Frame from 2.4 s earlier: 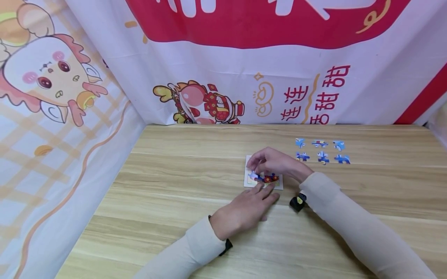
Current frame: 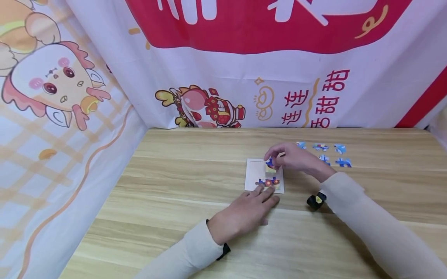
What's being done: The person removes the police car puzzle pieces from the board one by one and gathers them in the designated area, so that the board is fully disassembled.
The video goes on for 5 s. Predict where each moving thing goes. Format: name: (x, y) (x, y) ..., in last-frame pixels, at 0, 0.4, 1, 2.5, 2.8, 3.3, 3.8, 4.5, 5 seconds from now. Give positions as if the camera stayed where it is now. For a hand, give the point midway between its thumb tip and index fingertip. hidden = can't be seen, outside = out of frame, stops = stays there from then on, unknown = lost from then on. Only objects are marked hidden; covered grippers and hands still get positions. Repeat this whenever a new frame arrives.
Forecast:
blue and yellow corner puzzle piece: (270, 165) (290, 163) (303, 170) (304, 174) (304, 174) (304, 174) (305, 174) hidden hidden
left hand: (270, 209) (261, 205) (258, 204) stops
right hand: (267, 161) (284, 158) (297, 165) (298, 170) (298, 170) (299, 171) (299, 171) (280, 169) (269, 172)

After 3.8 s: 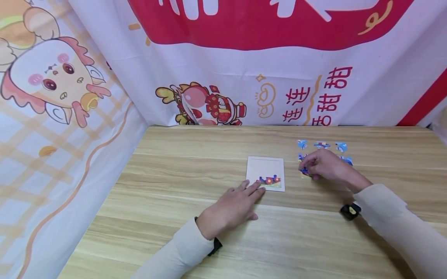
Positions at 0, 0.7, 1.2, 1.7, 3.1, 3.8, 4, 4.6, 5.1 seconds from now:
right hand: (300, 170) (281, 167) (270, 170) (265, 172) (262, 175) stops

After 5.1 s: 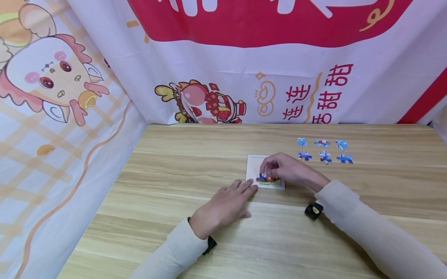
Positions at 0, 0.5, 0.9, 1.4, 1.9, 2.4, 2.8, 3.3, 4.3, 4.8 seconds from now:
blue and red edge puzzle piece: (265, 179) (266, 177) (274, 169) (299, 162) (318, 165) (327, 171) stops
right hand: (262, 174) (262, 172) (271, 163) (294, 156) (314, 159) (323, 165) stops

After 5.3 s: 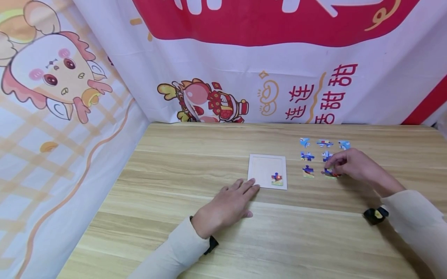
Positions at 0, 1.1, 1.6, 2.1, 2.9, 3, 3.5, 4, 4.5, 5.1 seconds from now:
right hand: (326, 169) (311, 166) (288, 168) (275, 171) (272, 174) (272, 175) (271, 177) (271, 177) (271, 176) (273, 172)

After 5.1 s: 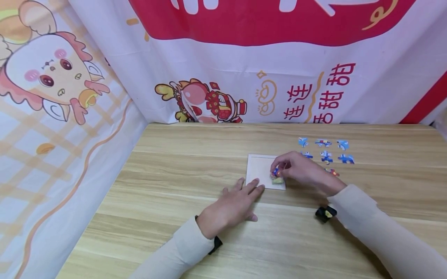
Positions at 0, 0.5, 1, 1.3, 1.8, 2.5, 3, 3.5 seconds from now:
blue, red and yellow-green corner puzzle piece: (277, 176) (294, 171) (325, 170) (346, 170) (352, 173) (352, 173) (351, 172) hidden
right hand: (272, 172) (287, 168) (317, 166) (338, 166) (346, 169) stops

